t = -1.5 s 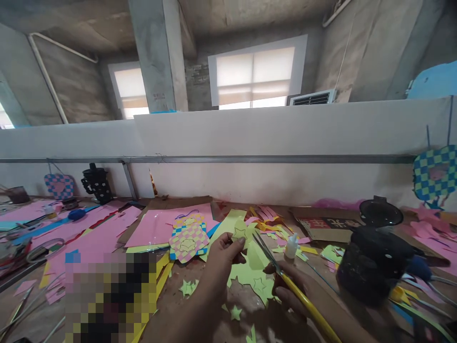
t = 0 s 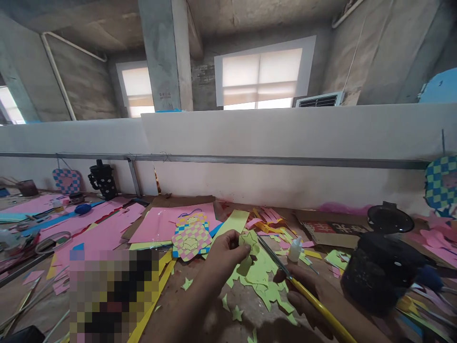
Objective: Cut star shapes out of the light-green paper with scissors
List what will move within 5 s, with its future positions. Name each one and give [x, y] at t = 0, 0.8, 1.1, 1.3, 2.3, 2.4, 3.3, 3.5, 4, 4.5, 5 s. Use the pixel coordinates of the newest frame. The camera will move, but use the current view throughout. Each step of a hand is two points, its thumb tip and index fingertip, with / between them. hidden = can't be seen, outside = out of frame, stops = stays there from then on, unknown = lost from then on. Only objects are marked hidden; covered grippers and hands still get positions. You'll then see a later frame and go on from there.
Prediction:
left hand: [251, 248]/[247, 246] [254, 249]/[248, 249] [252, 249]/[249, 247] [253, 249]/[252, 248] [256, 250]/[256, 251] [256, 250]/[256, 251] [255, 248]/[255, 249] [256, 247]/[255, 249] [255, 248]/[255, 249] [256, 249]/[255, 251] [259, 251]/[260, 254]
right hand: [280, 291]/[278, 288] [280, 299]/[278, 298] [283, 302]/[279, 300] [281, 300]/[279, 299] [279, 300]/[279, 301] [281, 302]/[279, 300] [280, 301]/[277, 299] [280, 302]/[278, 300] [282, 301]/[280, 301] [284, 301]/[282, 302] [283, 302]/[279, 300]

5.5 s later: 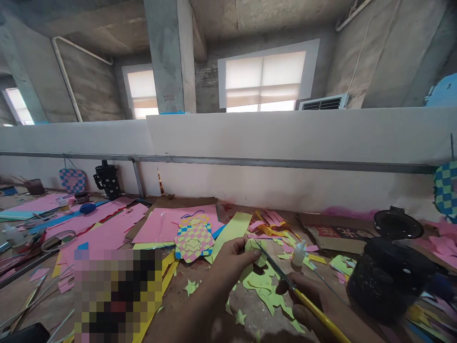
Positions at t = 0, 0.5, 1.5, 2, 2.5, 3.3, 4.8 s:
yellow-handled scissors: [293, 290] [295, 288] [295, 287] [294, 287] [302, 277] [314, 282] [292, 291]
small light-green paper piece with star outline: [255, 252] [260, 255] [263, 256] [263, 257] [261, 259] [281, 284] [252, 245]
left hand: [264, 249]/[261, 254] [267, 249]/[255, 256] [266, 252]/[258, 259] [264, 251]/[256, 258] [265, 263]/[257, 258] [286, 290]/[280, 288] [256, 253]/[254, 256]
right hand: [289, 302]/[283, 302] [292, 303]/[282, 300] [288, 301]/[285, 303] [285, 301]/[281, 298] [287, 287]/[281, 278] [286, 288]/[288, 268] [287, 308]/[282, 304]

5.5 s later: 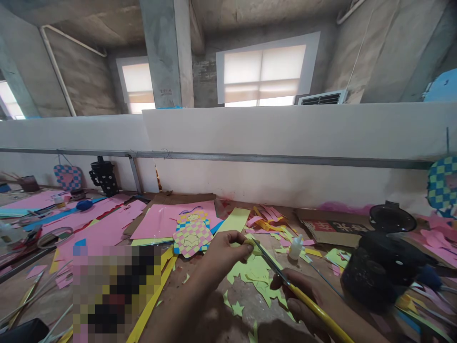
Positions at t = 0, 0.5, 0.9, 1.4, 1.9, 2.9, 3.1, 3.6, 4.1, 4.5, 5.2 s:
yellow-handled scissors: [289, 284] [289, 284] [289, 285] [290, 285] [289, 283] [291, 281] [291, 281] [290, 281] [291, 278] [299, 267] [303, 274]
small light-green paper piece with star outline: [251, 240] [251, 241] [252, 240] [252, 241] [252, 240] [255, 246] [255, 247] [255, 247] [260, 252] [262, 256] [278, 278]
left hand: [253, 248]/[250, 251] [252, 248]/[249, 251] [252, 249]/[249, 252] [251, 248]/[248, 250] [253, 248]/[249, 251] [265, 250]/[256, 255] [266, 250]/[255, 255] [264, 248]/[255, 255] [264, 256]/[258, 259] [264, 266]/[259, 262] [274, 283]/[271, 277]
right hand: [282, 300]/[276, 296] [282, 301]/[279, 298] [285, 302]/[279, 299] [286, 304]/[279, 299] [284, 304]/[278, 298] [283, 295]/[277, 292] [285, 296]/[277, 292] [284, 296]/[279, 294] [281, 294]/[277, 286] [283, 281]/[280, 266] [283, 291]/[282, 268]

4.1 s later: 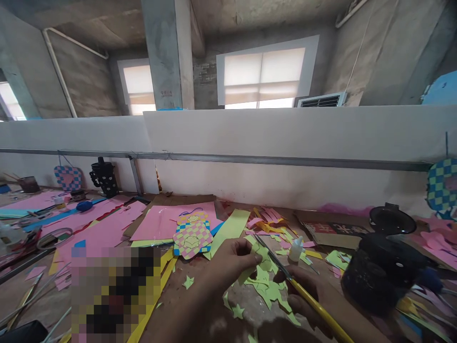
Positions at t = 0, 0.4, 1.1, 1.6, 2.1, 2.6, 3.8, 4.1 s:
yellow-handled scissors: [291, 280] [299, 269] [304, 276] [308, 276] [311, 269] [291, 282] stops
small light-green paper piece with star outline: [261, 253] [262, 258] [278, 280] [279, 281] [268, 252] [252, 241] stops
left hand: [264, 258]/[258, 261] [265, 268]/[259, 264] [274, 285]/[271, 279] [279, 264]/[271, 255] [276, 259]/[264, 260] [259, 246]/[250, 247] [259, 250]/[251, 251] [259, 250]/[252, 251]
right hand: [282, 296]/[278, 288] [283, 283]/[280, 268] [283, 293]/[282, 270] [284, 286]/[287, 267] [286, 274]/[287, 260] [282, 298]/[278, 293] [283, 302]/[280, 298] [284, 301]/[279, 298]

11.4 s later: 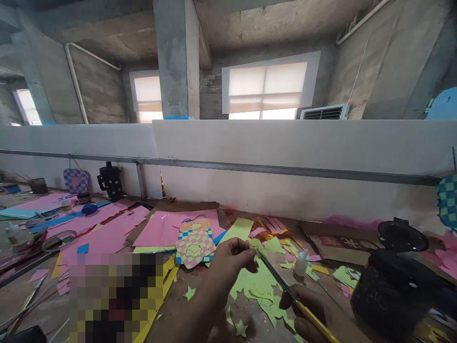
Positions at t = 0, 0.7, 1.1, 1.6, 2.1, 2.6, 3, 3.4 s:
left hand: [258, 251]/[251, 254] [257, 250]/[251, 255] [260, 252]/[253, 258] [261, 253]/[254, 257] [263, 253]/[254, 258] [265, 254]/[258, 260] [266, 255]/[261, 261] [267, 255]/[263, 261]

